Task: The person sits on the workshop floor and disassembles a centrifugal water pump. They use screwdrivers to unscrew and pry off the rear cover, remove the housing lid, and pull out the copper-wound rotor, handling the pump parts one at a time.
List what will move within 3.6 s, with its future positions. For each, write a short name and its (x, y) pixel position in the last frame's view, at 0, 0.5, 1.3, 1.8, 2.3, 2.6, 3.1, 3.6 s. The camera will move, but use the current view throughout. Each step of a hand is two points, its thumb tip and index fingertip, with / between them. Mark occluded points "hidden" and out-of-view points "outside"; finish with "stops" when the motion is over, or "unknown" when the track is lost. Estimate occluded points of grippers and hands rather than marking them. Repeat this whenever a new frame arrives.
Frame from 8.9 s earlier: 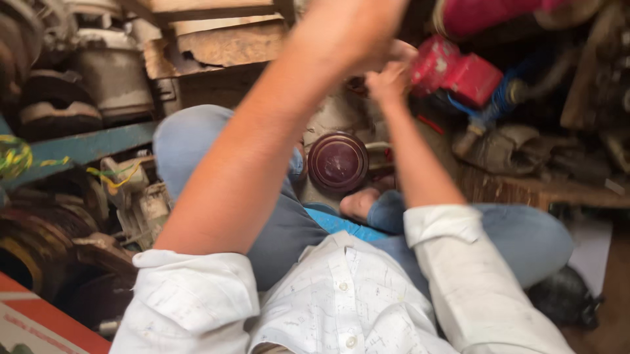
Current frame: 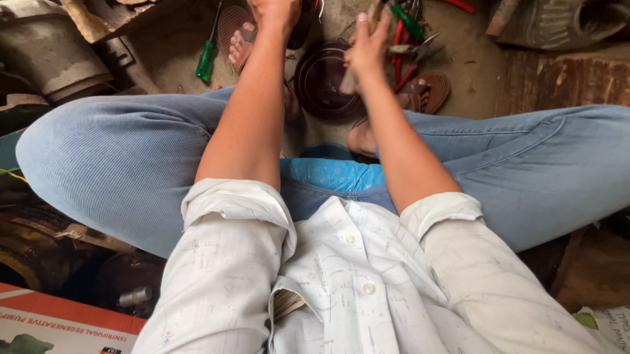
wooden-handled hammer: (362, 47) (396, 37) stops
right hand: (357, 0)/outside outside outside outside outside outside outside outside

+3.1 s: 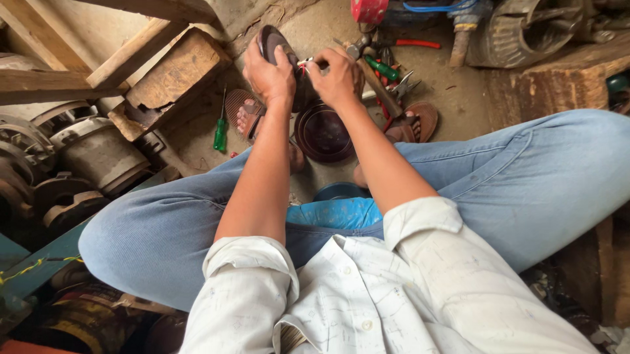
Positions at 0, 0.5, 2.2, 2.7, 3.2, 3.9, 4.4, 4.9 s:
maroon motor housing with shaft and copper windings: (282, 61) (282, 62) (289, 69) (299, 71) (301, 76) (324, 69) (377, 100) (356, 150)
right hand: (303, 55)/(311, 54) (299, 61)/(306, 64) (295, 63)/(295, 73) (307, 59)/(312, 54) (298, 63)/(306, 50) (340, 54)/(336, 40) (410, 84)/(414, 74) (380, 160)/(391, 141)

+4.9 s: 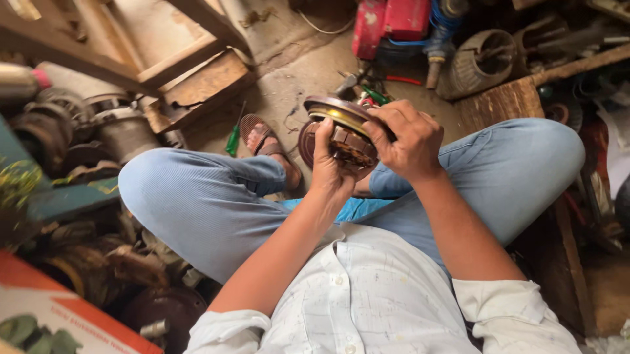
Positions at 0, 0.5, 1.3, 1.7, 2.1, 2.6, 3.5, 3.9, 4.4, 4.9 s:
maroon motor housing with shaft and copper windings: (346, 128) (334, 128) (351, 121) (339, 107) (348, 98) (338, 101) (346, 102) (343, 96) (341, 97) (329, 101)
left hand: (327, 122)/(350, 117) (333, 120)/(319, 128) (312, 139)/(336, 125) (295, 125)/(335, 101) (315, 121)/(348, 100) (291, 121)/(332, 93) (309, 128)/(336, 95) (313, 124)/(329, 83) (302, 123)/(330, 97) (277, 126)/(334, 102)
right hand: (364, 123)/(372, 109) (339, 115)/(359, 116) (373, 90)/(390, 46) (348, 131)/(367, 47) (381, 92)/(394, 74) (367, 104)/(372, 95) (383, 83)/(387, 92) (377, 79)/(391, 85) (382, 78)/(387, 79) (361, 76)/(366, 84)

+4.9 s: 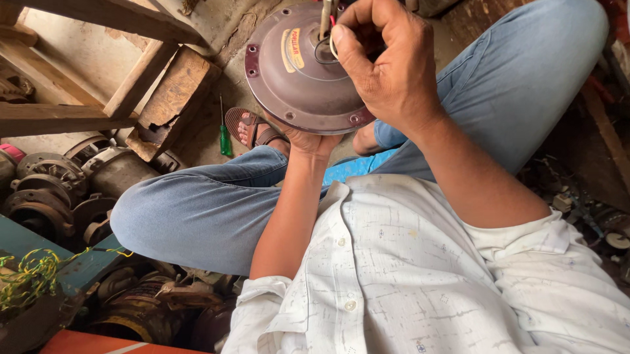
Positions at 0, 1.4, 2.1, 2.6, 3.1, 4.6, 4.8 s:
maroon motor housing with shaft and copper windings: (310, 67) (325, 60) (337, 58) (339, 52) (338, 66) (346, 58) (349, 60)
left hand: (263, 112)/(313, 63) (304, 109)/(319, 64) (329, 100)/(328, 68) (309, 83)/(321, 28) (327, 88)/(338, 42) (317, 89)/(342, 49) (326, 96)/(343, 45)
right hand: (339, 29)/(348, 36) (363, 16)/(364, 25) (382, 6)/(395, 10) outside (388, 0)/(397, 1) (371, 11)/(409, 4) (382, 3)/outside

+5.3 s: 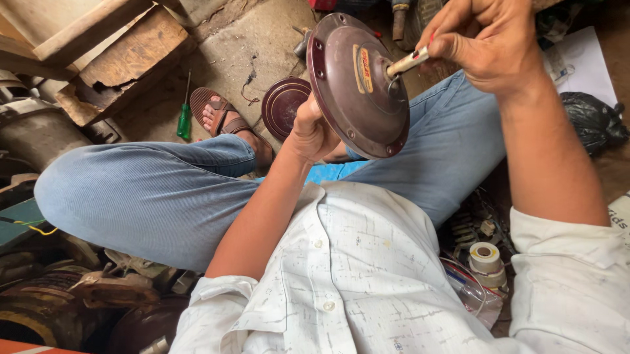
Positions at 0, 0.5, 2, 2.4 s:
maroon motor housing with shaft and copper windings: (359, 86) (345, 82) (342, 79) (335, 86)
left hand: (322, 102)/(351, 70) (302, 93)/(338, 75) (319, 111)/(314, 67) (311, 108)/(315, 77)
right hand: (433, 43)/(441, 44) (370, 89)/(390, 75) (403, 56)/(410, 47) (376, 56)/(385, 55)

